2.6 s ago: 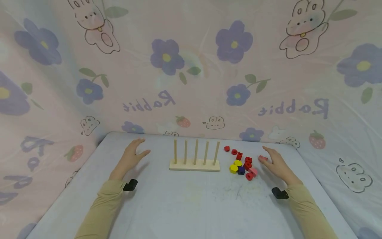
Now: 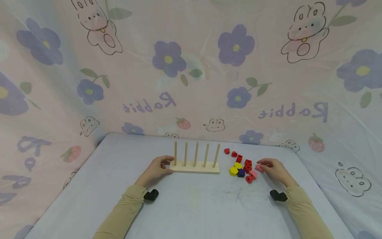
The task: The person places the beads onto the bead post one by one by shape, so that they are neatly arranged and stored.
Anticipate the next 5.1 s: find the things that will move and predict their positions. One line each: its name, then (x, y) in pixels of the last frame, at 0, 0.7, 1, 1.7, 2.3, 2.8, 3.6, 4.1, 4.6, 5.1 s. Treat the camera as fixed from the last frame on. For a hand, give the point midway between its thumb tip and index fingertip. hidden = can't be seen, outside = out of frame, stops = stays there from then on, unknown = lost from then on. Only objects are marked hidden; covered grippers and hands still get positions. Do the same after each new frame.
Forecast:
pink triangular bead: (260, 168) (261, 163) (254, 150) (216, 132) (188, 134) (177, 138) (175, 145) (175, 154) (175, 162) (175, 164)
right hand: (261, 166) (263, 163) (256, 150) (220, 132) (190, 133) (179, 137) (177, 143) (177, 154) (179, 162) (183, 162)

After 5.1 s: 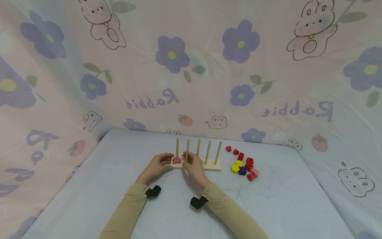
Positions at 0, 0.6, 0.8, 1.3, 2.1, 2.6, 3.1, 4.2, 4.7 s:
pink triangular bead: (255, 172) (255, 172) (255, 172) (255, 172) (255, 172) (255, 171) (253, 174) (234, 145) (194, 139)
right hand: (185, 159) (193, 161) (203, 160) (250, 157) (262, 169) (259, 173) (258, 175) (237, 146) (199, 139)

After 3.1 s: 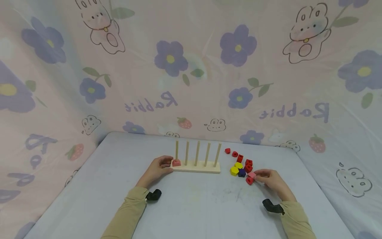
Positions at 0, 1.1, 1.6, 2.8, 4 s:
pink triangular bead: (252, 175) (233, 146) (193, 141) (177, 140) (176, 159)
right hand: (257, 177) (236, 147) (199, 142) (180, 140) (181, 157)

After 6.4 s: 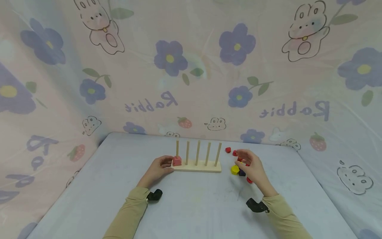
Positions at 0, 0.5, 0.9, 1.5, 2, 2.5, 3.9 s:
yellow hexagonal bead: (235, 169) (235, 169) (235, 169) (235, 170) (234, 172) (234, 173) (226, 128)
right hand: (238, 157) (240, 167) (238, 169) (236, 170) (234, 171) (234, 172) (228, 129)

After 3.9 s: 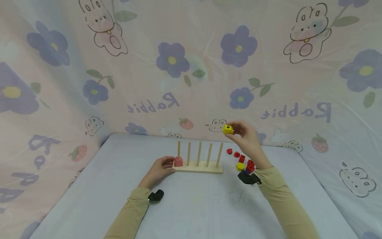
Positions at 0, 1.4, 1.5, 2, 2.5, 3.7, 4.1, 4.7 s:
yellow hexagonal bead: (228, 129) (189, 140) (189, 140) (189, 140) (190, 144) (188, 162) stops
right hand: (229, 130) (191, 139) (190, 140) (191, 139) (192, 145) (192, 162) (194, 162) (203, 167)

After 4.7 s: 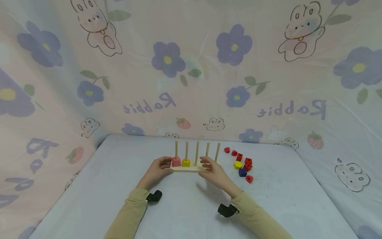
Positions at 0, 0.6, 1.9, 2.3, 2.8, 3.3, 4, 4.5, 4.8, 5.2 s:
yellow hexagonal bead: (238, 165) hidden (237, 166) (233, 166) (233, 167) (233, 168) (232, 151) (217, 139) (203, 138) (192, 138)
right hand: (201, 166) (230, 165) (238, 163) (235, 164) (234, 165) (235, 169) (235, 151) (220, 139) (206, 138) (195, 138)

